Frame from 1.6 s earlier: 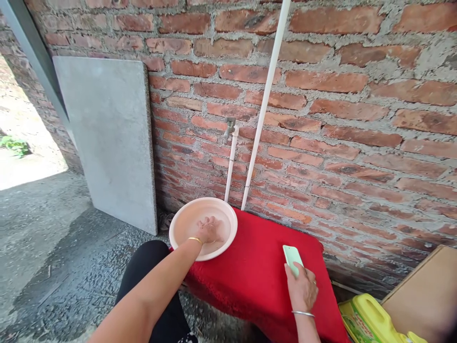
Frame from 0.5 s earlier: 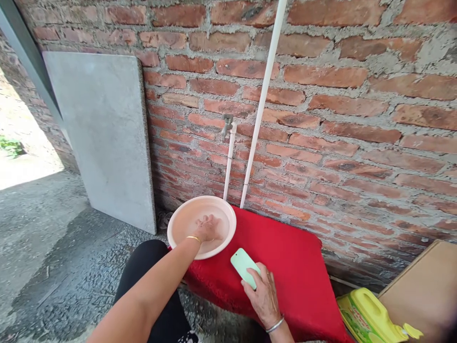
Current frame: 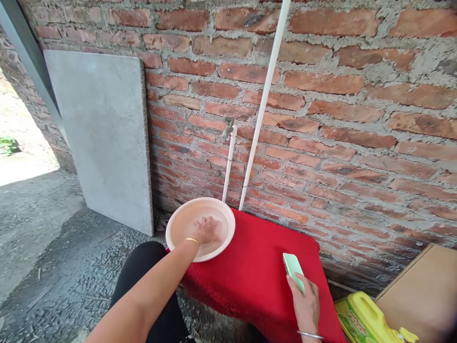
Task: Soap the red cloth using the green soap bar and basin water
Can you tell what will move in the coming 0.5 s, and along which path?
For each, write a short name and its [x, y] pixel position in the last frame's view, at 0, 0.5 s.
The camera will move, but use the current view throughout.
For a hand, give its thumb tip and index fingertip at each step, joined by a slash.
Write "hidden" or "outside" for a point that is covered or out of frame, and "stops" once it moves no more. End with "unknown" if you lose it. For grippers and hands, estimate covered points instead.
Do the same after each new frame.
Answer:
light green soap bar / scrub brush: [294, 272] [275, 268]
right hand: [290, 275]/[295, 274] [274, 274]/[277, 268]

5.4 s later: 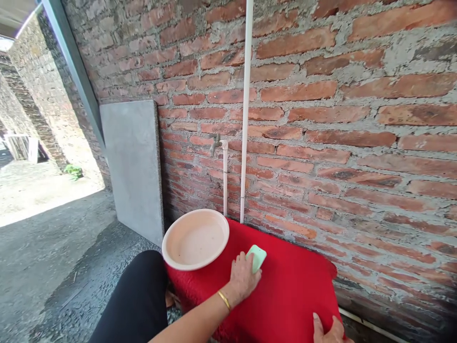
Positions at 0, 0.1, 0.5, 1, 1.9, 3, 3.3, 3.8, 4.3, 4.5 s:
light green soap bar / scrub brush: [255, 259] [241, 254] [294, 301] [263, 264] [257, 283] [257, 293] [229, 281] [282, 322] [256, 328] [260, 320]
left hand: [258, 272]/[252, 255] [243, 261]/[238, 249] [302, 325]/[289, 291] [266, 275]/[259, 258] [258, 301]/[254, 277] [258, 315]/[253, 286] [225, 292]/[225, 272] outside/[280, 314] outside/[255, 326] [256, 315]/[260, 299]

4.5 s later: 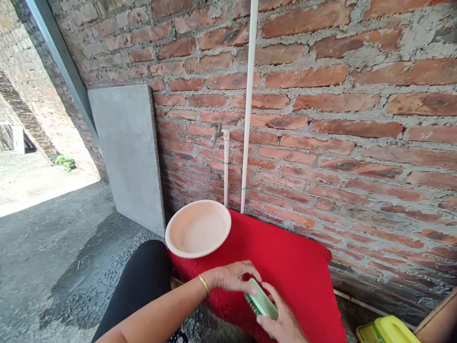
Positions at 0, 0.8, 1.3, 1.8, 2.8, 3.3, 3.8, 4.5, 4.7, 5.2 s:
light green soap bar / scrub brush: [261, 301] [262, 269] [309, 285] [302, 285] [354, 324] [270, 265] [271, 259] [250, 252] [276, 262] [274, 267]
left hand: [258, 297]/[262, 283] [248, 253]/[249, 240] [249, 252]/[249, 239] [247, 251]/[249, 239] [246, 250]/[248, 239] [249, 252]/[250, 240] [251, 255]/[251, 243] [246, 289]/[243, 260] [246, 298]/[244, 262] [245, 298]/[241, 260]
right hand: [264, 317]/[259, 285] [255, 272]/[261, 267] [300, 285]/[311, 283] [298, 290]/[306, 284] [348, 317]/[353, 326] [266, 267]/[273, 264] [266, 260]/[275, 260] [247, 257]/[253, 252] [267, 262]/[276, 261] [266, 271]/[274, 269]

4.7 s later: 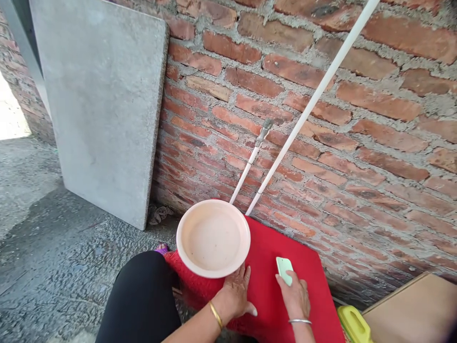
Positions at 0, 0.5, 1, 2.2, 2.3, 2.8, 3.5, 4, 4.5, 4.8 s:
light green soap bar / scrub brush: [286, 272] [285, 277] [252, 268] [268, 302] [283, 308] [278, 317] [315, 329] [255, 254] [263, 251] [254, 246]
right hand: [278, 271]/[284, 270] [279, 281]/[283, 277] [252, 278]/[253, 270] [268, 316]/[269, 304] [280, 321]/[282, 310] [278, 332]/[279, 318] [307, 334]/[311, 328] [254, 262]/[255, 255] [259, 257]/[262, 252] [251, 254]/[254, 248]

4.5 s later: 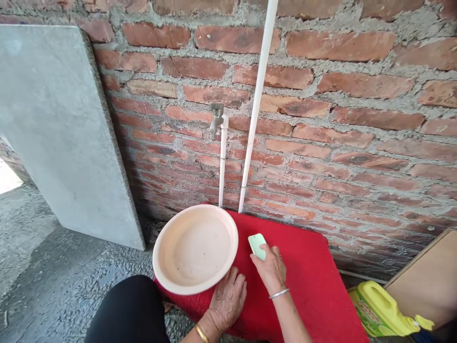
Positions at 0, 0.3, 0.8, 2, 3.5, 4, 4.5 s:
light green soap bar / scrub brush: [258, 247] [249, 244] [308, 265] [281, 269] [334, 274] [245, 245] [308, 251]
left hand: [238, 283]/[243, 283] [238, 283]/[243, 285] [238, 281]/[242, 285] [234, 275]/[237, 279] [237, 275]/[239, 279] [237, 280]/[240, 280] [238, 283]/[242, 282]
right hand: [255, 254]/[259, 248] [246, 253]/[250, 245] [306, 273]/[311, 264] [285, 284]/[283, 272] [336, 287]/[333, 274] [244, 257]/[245, 248] [303, 254]/[307, 251]

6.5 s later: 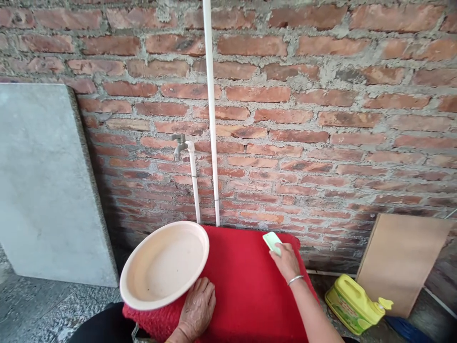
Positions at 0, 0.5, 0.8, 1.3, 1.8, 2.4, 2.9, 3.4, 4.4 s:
light green soap bar / scrub brush: [273, 244] [303, 252] [248, 249] [248, 252] [310, 266] [313, 272] [316, 272] [317, 272] [286, 263]
right hand: [274, 252]/[276, 246] [299, 254]/[302, 253] [248, 256]/[249, 251] [247, 263]/[249, 255] [308, 268]/[312, 265] [313, 277]/[315, 273] [313, 274]/[315, 273] [313, 276]/[315, 274] [283, 268]/[285, 264]

